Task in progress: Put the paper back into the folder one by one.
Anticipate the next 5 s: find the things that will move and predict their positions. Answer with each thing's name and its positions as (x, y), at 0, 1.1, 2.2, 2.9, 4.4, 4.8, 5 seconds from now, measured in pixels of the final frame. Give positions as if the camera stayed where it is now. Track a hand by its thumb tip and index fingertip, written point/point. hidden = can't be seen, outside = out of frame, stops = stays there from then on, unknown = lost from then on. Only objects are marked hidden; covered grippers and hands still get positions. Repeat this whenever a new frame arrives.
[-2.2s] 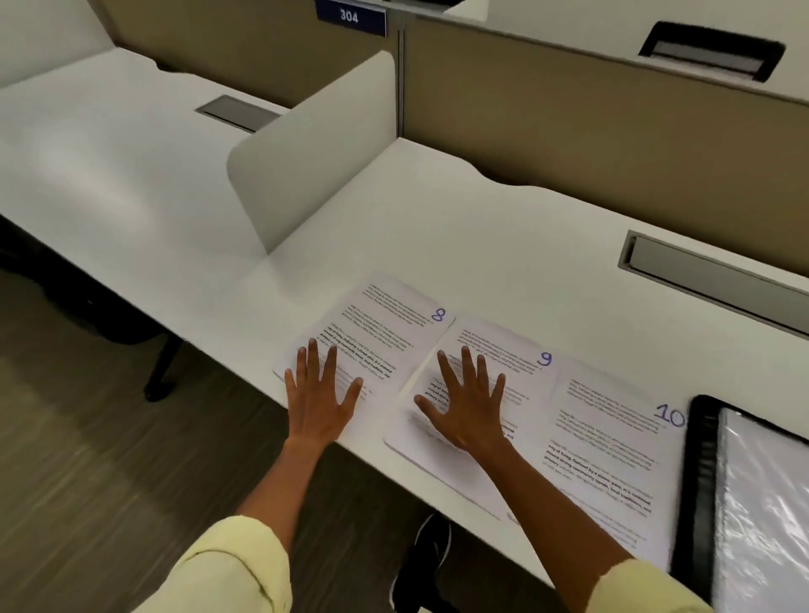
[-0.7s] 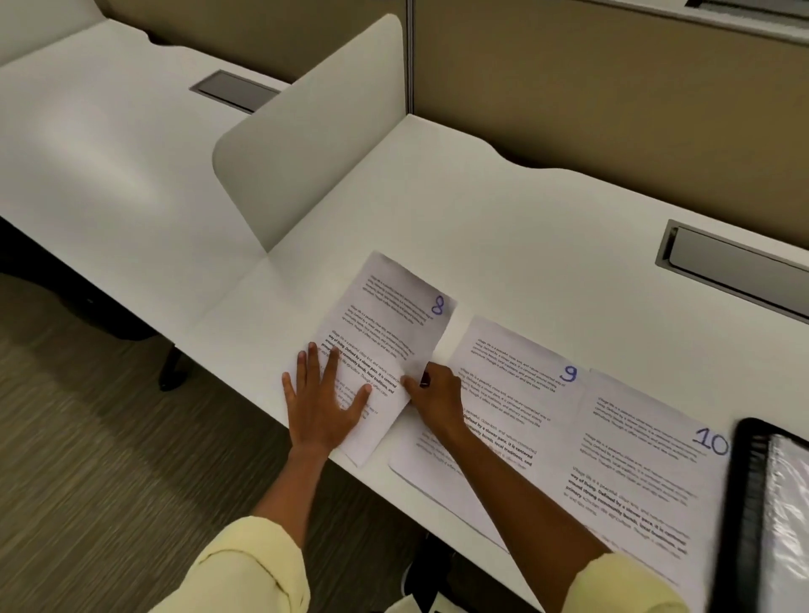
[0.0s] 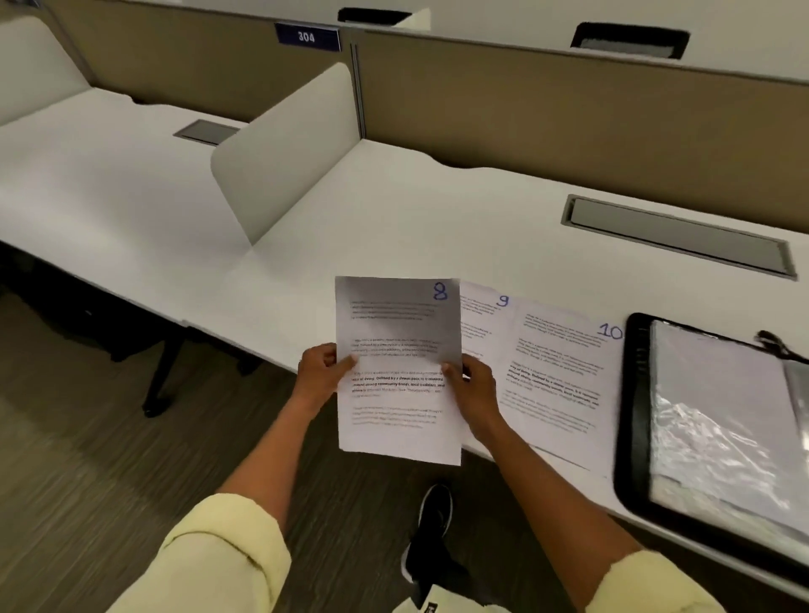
printed sheet numbered 8: (398, 369) outside outside outside outside outside outside
left hand: (356, 358)/(355, 352) (734, 521)/(721, 507) outside outside outside outside outside
right hand: (446, 362)/(444, 354) outside outside outside outside outside outside

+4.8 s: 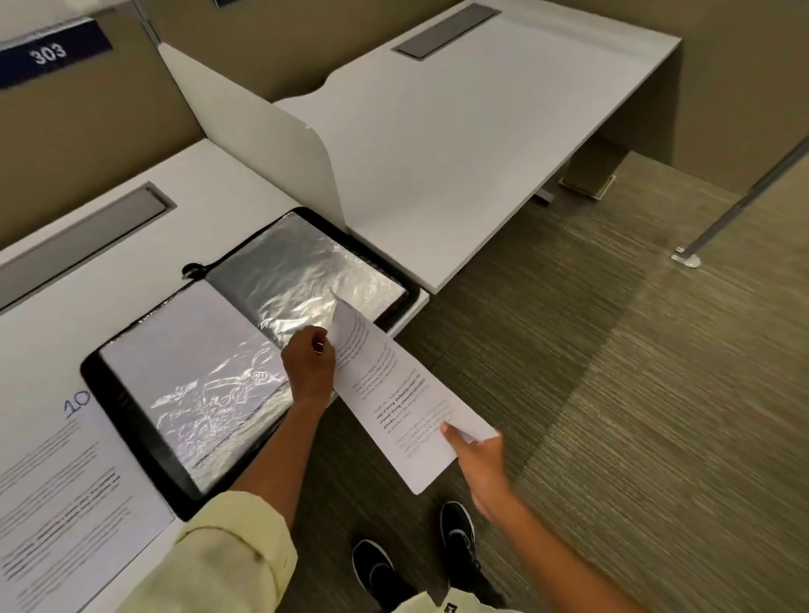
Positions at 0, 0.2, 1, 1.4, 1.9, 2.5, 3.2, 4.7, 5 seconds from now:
printed sheet numbered 8: (398, 396) (398, 385) (391, 383) (388, 396) (393, 383) (396, 370) (399, 373) (334, 320) (325, 310)
clear plastic sleeve: (301, 282) (295, 280) (277, 282) (288, 281) (297, 277) (298, 273) (300, 272) (299, 284) (298, 283)
left hand: (325, 346)/(328, 337) (331, 345)/(332, 336) (330, 347)/(331, 342) (336, 334)/(333, 337) (339, 313)/(336, 322) (342, 344)/(340, 329) (343, 336)/(343, 327) (329, 360)/(327, 358) (321, 361)/(321, 357)
right hand: (441, 431)/(446, 417) (431, 432)/(440, 410) (458, 346)/(441, 352) (395, 354)/(377, 321) (398, 348)/(385, 311) (420, 339)/(420, 341) (450, 402)/(454, 392) (385, 357)/(385, 355) (377, 352)/(378, 350)

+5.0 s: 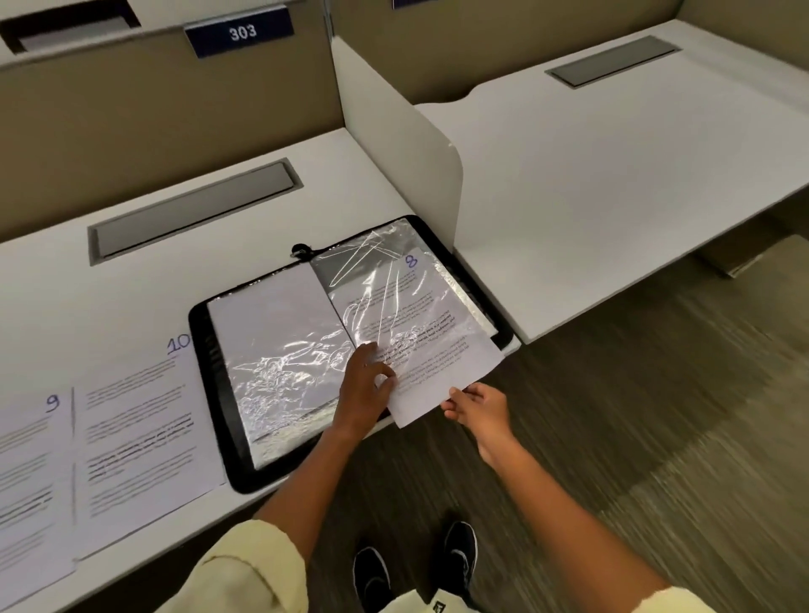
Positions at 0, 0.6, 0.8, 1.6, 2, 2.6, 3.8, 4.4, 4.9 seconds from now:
printed sheet numbered 8: (415, 331) (399, 302) (399, 300) (394, 296) (394, 296) (370, 281) (267, 350) stops
clear plastic sleeve: (399, 301) (402, 299) (402, 297) (401, 299) (401, 299) (374, 290) (283, 360) (264, 357) (264, 357)
left hand: (394, 379)/(396, 376) (403, 379)/(405, 377) (402, 380)/(405, 377) (402, 380)/(404, 378) (405, 380)/(405, 380) (385, 336)/(397, 349) (223, 474)/(226, 485) (45, 554)/(14, 541) outside
right hand: (453, 390)/(454, 387) (436, 360)/(437, 361) (434, 358)/(434, 357) (467, 327)/(472, 334) (464, 309)/(482, 307) (412, 320)/(420, 307) (291, 443)/(306, 416) (103, 524)/(137, 447) (32, 509)/(51, 440)

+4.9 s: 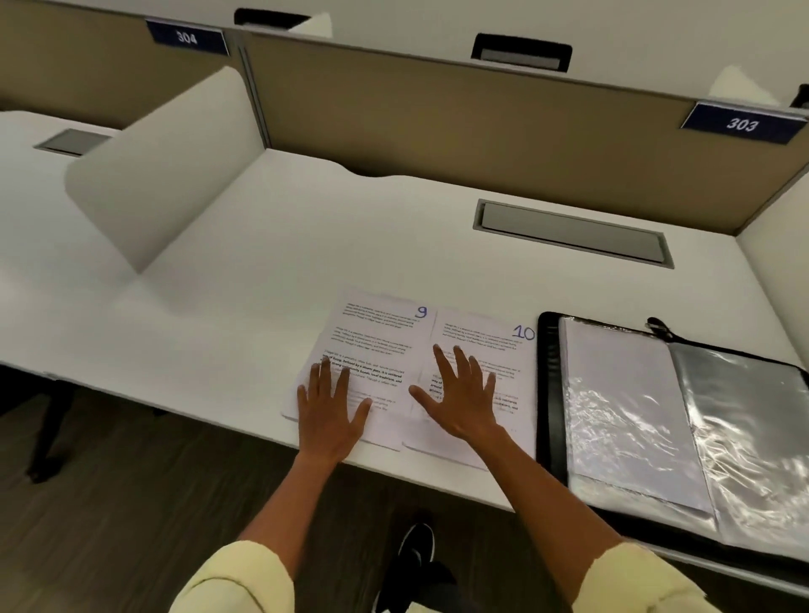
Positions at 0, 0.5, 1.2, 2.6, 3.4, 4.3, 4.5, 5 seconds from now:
printed sheet numbered 9: (367, 364) (367, 364) (368, 362) (486, 461) (761, 558) outside outside outside
clear plastic sleeve: (752, 442) (752, 442) (752, 442) (752, 442) (752, 442) (698, 410) (695, 404) (693, 402)
left hand: (368, 399)/(342, 365) (364, 388)/(342, 356) (366, 389)/(342, 357) (433, 444)/(435, 449) (697, 566)/(684, 537) (777, 563)/(775, 550) (784, 564)/(777, 546) (774, 544)/(761, 541)
right hand: (414, 387)/(440, 346) (398, 345)/(415, 309) (398, 318)/(417, 289) (538, 466)/(538, 463) outside outside outside outside

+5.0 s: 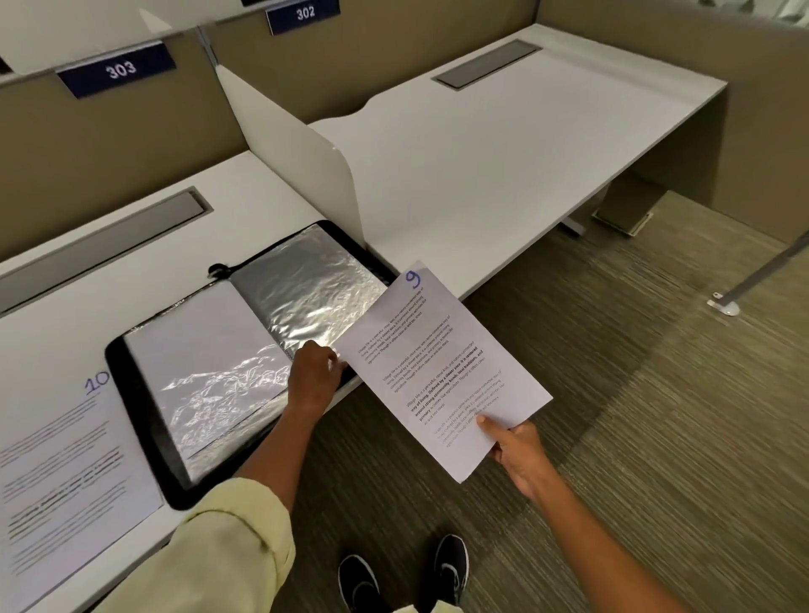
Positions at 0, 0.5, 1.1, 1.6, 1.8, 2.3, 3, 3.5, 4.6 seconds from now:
printed sheet numbered 9: (440, 369) (440, 372) (438, 378) (439, 380) (441, 382) (444, 380) (434, 386) (438, 387) (447, 391)
left hand: (338, 361)/(334, 366) (329, 356)/(330, 361) (313, 363)/(315, 347) (342, 363)/(336, 356) (336, 362)/(334, 365) (314, 364)/(308, 340) (312, 360)/(315, 352) (311, 344)/(318, 347) (327, 342)/(326, 345)
right hand: (477, 423)/(481, 405) (477, 428)/(483, 409) (472, 437)/(478, 419) (473, 439)/(481, 420) (476, 439)/(483, 421) (477, 440)/(484, 421) (468, 446)/(474, 425) (472, 448)/(480, 429) (477, 455)/(487, 437)

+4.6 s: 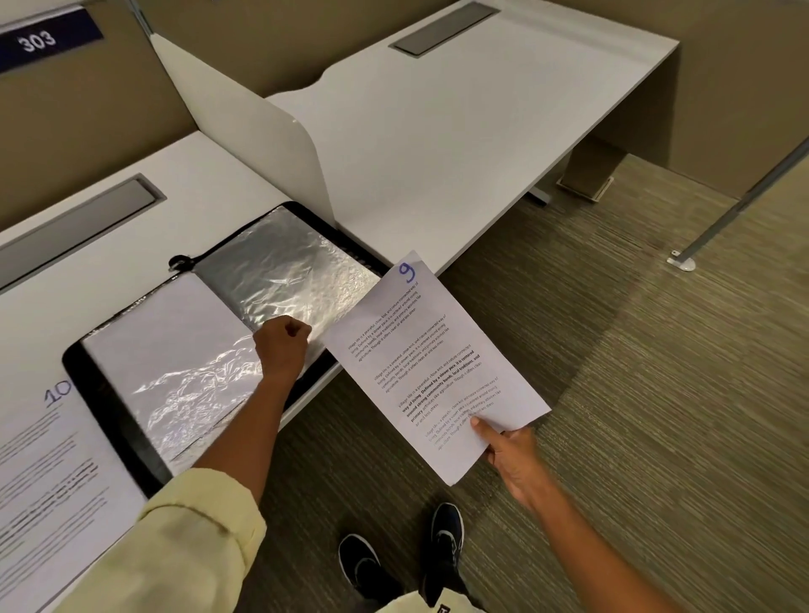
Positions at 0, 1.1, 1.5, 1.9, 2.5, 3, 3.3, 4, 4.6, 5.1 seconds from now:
printed sheet numbered 9: (434, 365) (380, 377) (376, 378) (380, 377) (379, 381) (381, 364) (383, 361) (379, 368) (380, 367) (337, 332)
left hand: (307, 327)/(306, 330) (319, 335)/(321, 325) (318, 335)/(321, 332) (318, 337)/(319, 334) (316, 313)/(316, 317) (332, 307)/(330, 309) (322, 339)/(315, 333) stops
right hand: (469, 424)/(476, 406) (410, 417)/(421, 401) (431, 372)/(428, 364) (407, 358)/(400, 351) (371, 339)/(352, 303) (372, 305)/(380, 317) (375, 300)/(385, 313) (428, 349)/(439, 351) (421, 398)/(427, 386) (386, 359)/(392, 349)

